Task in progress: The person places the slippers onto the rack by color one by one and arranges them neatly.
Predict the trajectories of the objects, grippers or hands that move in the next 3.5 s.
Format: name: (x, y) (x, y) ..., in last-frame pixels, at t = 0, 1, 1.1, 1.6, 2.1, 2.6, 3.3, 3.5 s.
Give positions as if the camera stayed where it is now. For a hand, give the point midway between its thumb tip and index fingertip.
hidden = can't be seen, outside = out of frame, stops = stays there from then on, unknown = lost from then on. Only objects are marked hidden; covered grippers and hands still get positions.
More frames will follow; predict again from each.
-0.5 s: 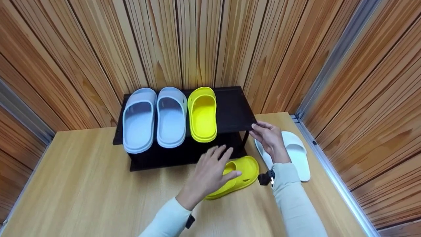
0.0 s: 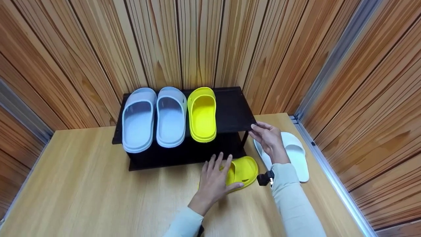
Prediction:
yellow slipper: (230, 176) (229, 177) (230, 177) (227, 183) (225, 186) (227, 185) (229, 182) (230, 176)
left hand: (240, 169) (237, 169) (236, 169) (234, 172) (232, 174) (229, 172) (229, 170) (229, 164)

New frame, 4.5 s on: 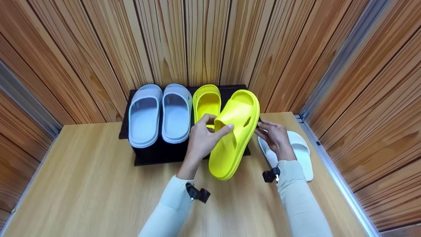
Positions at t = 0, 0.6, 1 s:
yellow slipper: (235, 134) (236, 118) (237, 112)
left hand: (228, 123) (228, 106) (230, 100)

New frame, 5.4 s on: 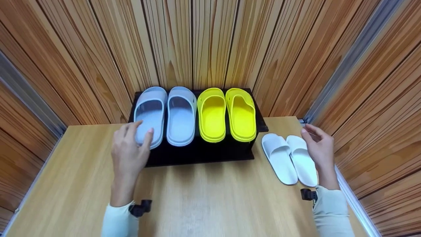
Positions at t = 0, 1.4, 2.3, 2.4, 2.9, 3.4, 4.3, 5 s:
white slipper: (302, 161) (302, 161) (302, 160) (302, 160) (304, 159) (306, 159) (311, 152) (304, 155)
left hand: (150, 126) (125, 133) (131, 131) stops
right hand: (307, 128) (314, 156) (314, 173) (314, 174) (318, 177) (321, 176) (331, 169) (329, 170)

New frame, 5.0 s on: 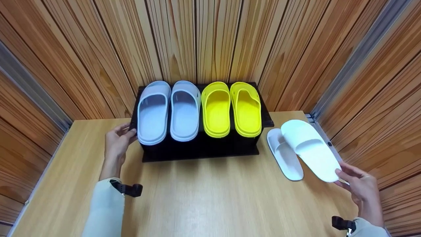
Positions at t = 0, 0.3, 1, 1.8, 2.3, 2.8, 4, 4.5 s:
white slipper: (310, 151) (304, 152) (293, 156) (276, 158) (268, 157) (259, 154) (241, 145) (242, 140)
right hand: (337, 166) (334, 167) (323, 168) (304, 170) (294, 169) (285, 166) (258, 157) (257, 152)

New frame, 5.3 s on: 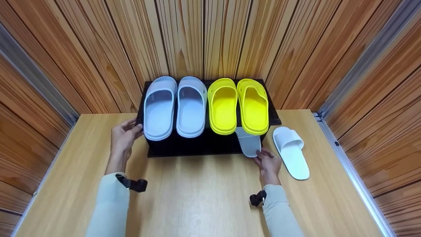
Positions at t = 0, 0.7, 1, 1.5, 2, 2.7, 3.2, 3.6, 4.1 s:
right hand: (261, 150) (268, 150) (274, 147) (285, 150) (301, 163) (311, 169) (315, 170) (318, 171) (319, 170)

